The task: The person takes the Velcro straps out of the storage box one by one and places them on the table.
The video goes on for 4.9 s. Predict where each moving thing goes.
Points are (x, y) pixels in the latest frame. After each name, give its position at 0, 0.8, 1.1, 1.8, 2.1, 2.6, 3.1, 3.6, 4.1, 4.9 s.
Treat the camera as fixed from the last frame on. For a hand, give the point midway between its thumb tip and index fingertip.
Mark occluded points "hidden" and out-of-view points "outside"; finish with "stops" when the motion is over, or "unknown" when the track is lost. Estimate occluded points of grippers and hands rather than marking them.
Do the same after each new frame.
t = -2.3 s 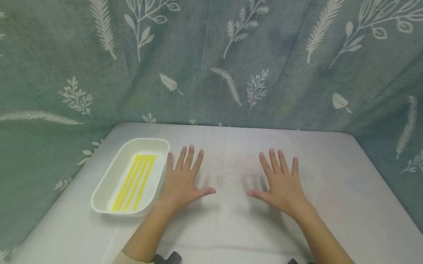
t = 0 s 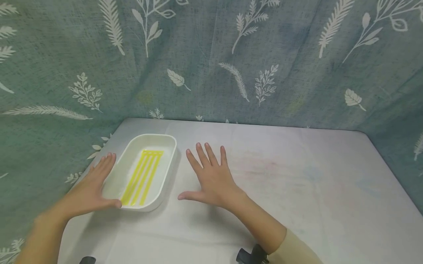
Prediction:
white plastic storage box: (139, 173) (140, 172) (141, 171) (145, 171) (149, 170) (158, 168) (168, 166) (178, 165) (188, 165) (207, 167)
left hand: (112, 180) (100, 179) (100, 180) (109, 182) (115, 181) (124, 179) (134, 177) (145, 175) (156, 175) (175, 175)
right hand: (176, 172) (161, 172) (156, 176) (158, 175) (164, 174) (172, 174) (182, 173) (193, 174) (203, 175) (222, 177)

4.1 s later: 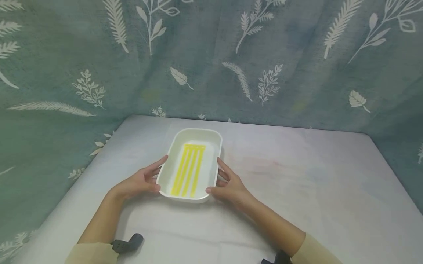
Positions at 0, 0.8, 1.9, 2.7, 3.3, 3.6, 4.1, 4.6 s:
white plastic storage box: (190, 164) (209, 166) (235, 172) (250, 177) stops
left hand: (158, 173) (176, 173) (202, 178) (216, 184) (216, 179) (217, 176) (217, 180) (217, 179)
right hand: (205, 174) (224, 176) (251, 184) (268, 190) (278, 188) (284, 180) (267, 166) (245, 153)

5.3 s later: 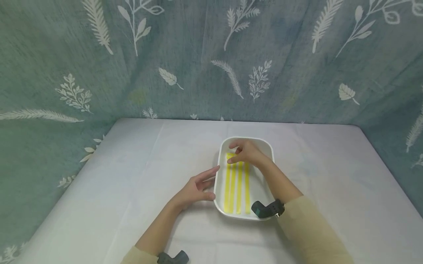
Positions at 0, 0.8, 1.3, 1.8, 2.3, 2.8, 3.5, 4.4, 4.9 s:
yellow Velcro strap: (227, 182) (227, 182) (224, 180) (227, 172) (229, 168) (226, 160) (215, 154) (219, 142) (240, 132)
right hand: (220, 154) (220, 161) (219, 159) (217, 149) (216, 141) (215, 139) (203, 138) (207, 128) (230, 114)

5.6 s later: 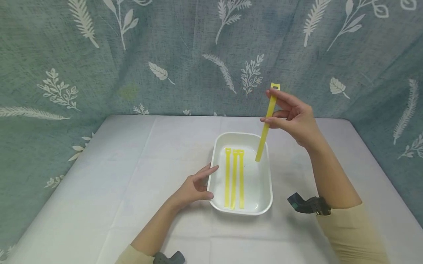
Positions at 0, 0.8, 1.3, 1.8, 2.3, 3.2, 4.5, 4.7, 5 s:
yellow Velcro strap: (267, 123) (290, 150) (290, 169) (282, 175) (280, 176) (279, 178) (272, 175) stops
right hand: (261, 107) (285, 127) (285, 146) (275, 154) (272, 157) (270, 163) (263, 145) (259, 140) (250, 138)

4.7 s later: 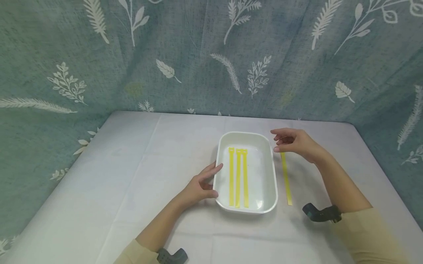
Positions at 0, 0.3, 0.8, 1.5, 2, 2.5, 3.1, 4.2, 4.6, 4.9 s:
yellow Velcro strap: (231, 176) (231, 176) (231, 176) (231, 176) (231, 176) (230, 176) (227, 164) (230, 150) (235, 145) (239, 144)
right hand: (264, 140) (255, 138) (239, 140) (222, 151) (222, 155) (220, 156) (219, 141) (218, 134) (225, 130) (230, 127)

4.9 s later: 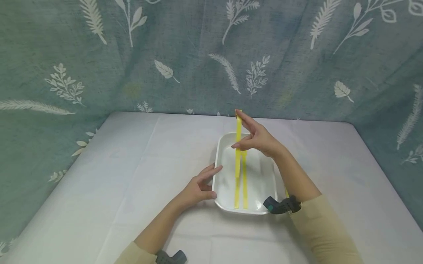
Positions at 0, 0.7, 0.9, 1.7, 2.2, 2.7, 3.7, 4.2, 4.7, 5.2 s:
yellow Velcro strap: (238, 144) (257, 140) (264, 141) (286, 150) (296, 159) (299, 172) (297, 174) (295, 176) stops
right hand: (229, 127) (248, 123) (255, 124) (275, 134) (284, 143) (287, 154) (283, 162) (281, 165) stops

